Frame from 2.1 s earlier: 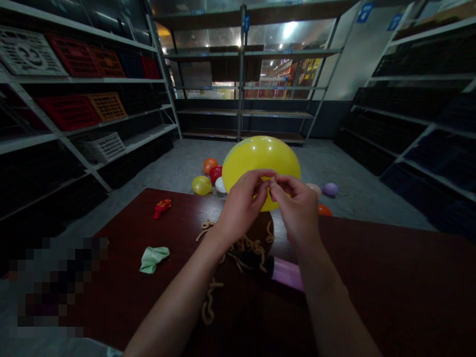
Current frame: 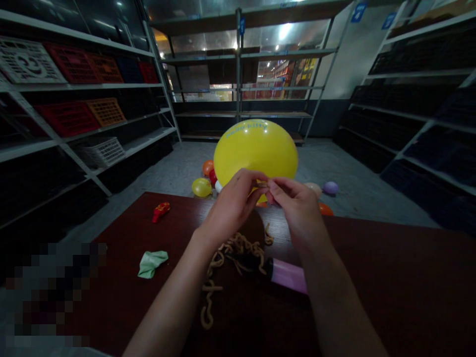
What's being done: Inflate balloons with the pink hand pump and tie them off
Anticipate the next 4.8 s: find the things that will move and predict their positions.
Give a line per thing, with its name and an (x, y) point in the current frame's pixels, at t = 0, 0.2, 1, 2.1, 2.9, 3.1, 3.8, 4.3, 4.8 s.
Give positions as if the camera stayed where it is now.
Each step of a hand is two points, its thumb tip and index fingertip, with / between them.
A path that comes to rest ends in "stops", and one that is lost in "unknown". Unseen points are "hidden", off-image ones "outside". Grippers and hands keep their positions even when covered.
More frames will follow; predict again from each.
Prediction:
yellow Hello Kitty balloon: (256, 156) (256, 146) (277, 142) (264, 151) (248, 94) (247, 107) (247, 107) hidden hidden
pale green balloon: (152, 263) (152, 263) (152, 263) (152, 263) (152, 263) (152, 263) (152, 263) (164, 272) (185, 268)
pink hand pump: (291, 276) (291, 276) (291, 276) (291, 276) (291, 276) (291, 276) (266, 313) (274, 335) (276, 343)
short tan string: (263, 184) (265, 183) (238, 185) (236, 186) hidden hidden hidden hidden hidden
left hand: (265, 190)/(267, 182) (263, 187)/(261, 187) (223, 162)/(235, 168) (217, 157)/(224, 172) (253, 159)/(252, 148) (233, 183)/(235, 175) (151, 274)/(141, 252) (152, 266)/(163, 265) (192, 277)/(196, 256)
right hand: (265, 181)/(263, 185) (265, 181)/(264, 188) (244, 193)/(245, 201) (245, 193)/(247, 203) (291, 263)/(284, 247) (280, 282)/(275, 260) (256, 314)/(260, 276) (273, 310)/(256, 302) (276, 314)/(258, 307)

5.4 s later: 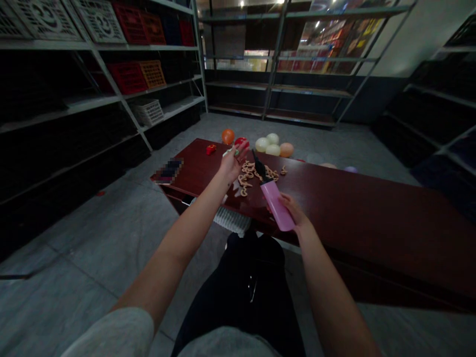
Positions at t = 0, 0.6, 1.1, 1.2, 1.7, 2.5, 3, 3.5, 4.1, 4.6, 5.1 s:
pale green balloon: (231, 152) (240, 145) (237, 149) (238, 148) (250, 149) (253, 158) (246, 156) (220, 153) (198, 132) (233, 148) (224, 149)
pink hand pump: (277, 204) (275, 206) (276, 206) (277, 206) (276, 206) (278, 207) (274, 205) (261, 190) (279, 188) (283, 186) (277, 187)
left hand: (236, 145)/(241, 142) (247, 140)/(250, 141) (249, 144)/(251, 143) (250, 143)/(253, 143) (257, 147)/(259, 148) (262, 158)/(264, 160) (261, 147)/(265, 157) (234, 142)/(240, 150) (214, 127)/(223, 144) (251, 148)/(256, 161) (241, 146)/(247, 160)
right hand: (277, 198)/(270, 195) (273, 198)/(265, 196) (274, 198)/(267, 197) (273, 198)/(267, 197) (274, 197)/(267, 195) (275, 198)/(266, 196) (271, 199)/(264, 193) (262, 205)/(262, 187) (284, 197)/(284, 184) (287, 194)/(289, 184) (281, 195)/(284, 184)

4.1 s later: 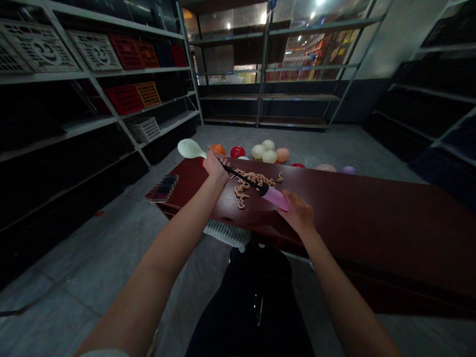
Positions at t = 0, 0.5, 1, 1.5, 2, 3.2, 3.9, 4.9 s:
pale green balloon: (189, 149) (226, 161) (217, 162) (188, 138) (234, 136) (194, 128) (236, 148) (187, 146)
pink hand pump: (275, 197) (280, 195) (274, 196) (272, 196) (284, 191) (282, 194) (282, 192) (274, 195)
left hand: (205, 142)/(215, 158) (244, 159)/(250, 172) (234, 158)/(241, 172) (207, 135)/(213, 151) (254, 141)/(259, 157) (219, 126)/(226, 146) (258, 150)/(263, 166) (209, 142)/(216, 156)

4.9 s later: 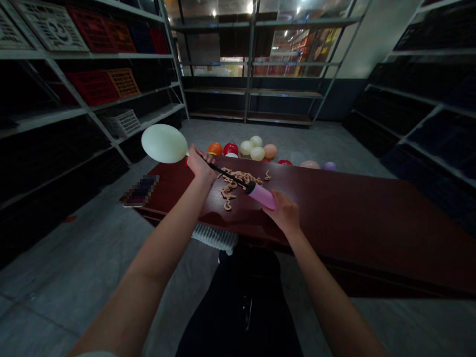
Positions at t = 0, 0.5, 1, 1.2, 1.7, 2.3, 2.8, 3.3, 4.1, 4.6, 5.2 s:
pale green balloon: (164, 144) (208, 148) (180, 159) (169, 164) (169, 142) (204, 153) (157, 159) (158, 137) (186, 171) (142, 154) (184, 135)
pink hand pump: (262, 196) (267, 193) (256, 199) (255, 201) (262, 195) (261, 195) (254, 202) (261, 196) (253, 198) (252, 203) (263, 193)
left hand: (190, 139)/(199, 155) (230, 149)/(239, 165) unknown
right hand: (266, 204)/(269, 194) (270, 202)/(274, 192) (261, 207)/(263, 196) (260, 208)/(261, 197) (264, 203)/(268, 191) (262, 202)/(266, 191) (257, 209)/(258, 195) (260, 203)/(266, 192) (255, 208)/(260, 195) (254, 210)/(258, 196) (262, 200)/(269, 191)

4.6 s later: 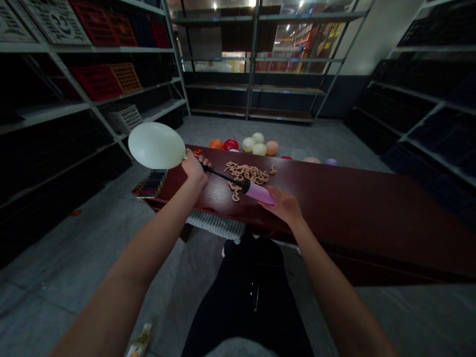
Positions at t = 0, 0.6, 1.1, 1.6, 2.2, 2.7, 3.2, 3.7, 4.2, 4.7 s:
pale green balloon: (157, 146) (196, 128) (207, 150) (153, 150) (173, 121) (204, 149) (181, 138) (151, 124) (219, 124) (186, 152)
pink hand pump: (260, 193) (270, 184) (264, 187) (258, 194) (265, 184) (264, 185) (258, 191) (262, 187) (268, 182) (257, 189)
left hand: (191, 147)/(196, 157) (221, 134)/(228, 144) (232, 152)/(238, 163) (188, 149)/(193, 159) (208, 127)/(217, 141) (232, 150)/(240, 163) unknown
right hand: (260, 201)/(264, 188) (268, 192)/(275, 184) (263, 194)/(271, 185) (259, 201)/(262, 188) (265, 191)/(272, 182) (263, 192)/(270, 183) (259, 197)/(265, 187) (260, 194)/(267, 185) (264, 188)/(273, 182) (258, 196)/(263, 186)

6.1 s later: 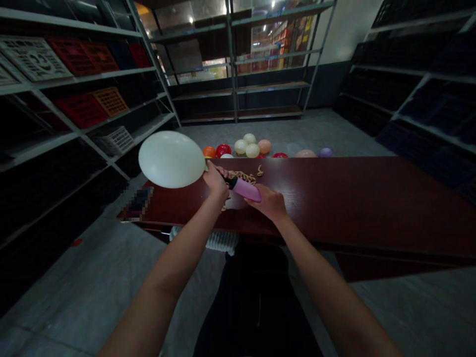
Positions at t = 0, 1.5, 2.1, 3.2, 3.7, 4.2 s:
pale green balloon: (172, 160) (190, 134) (143, 162) (183, 124) (149, 165) (100, 157)
pink hand pump: (247, 189) (251, 184) (240, 196) (251, 184) (241, 194) (240, 195)
left hand: (209, 159)/(216, 170) (223, 145)/(230, 158) (184, 168)/(186, 176) (220, 145)/(229, 159) (189, 165)/(193, 173) (154, 148)/(163, 160)

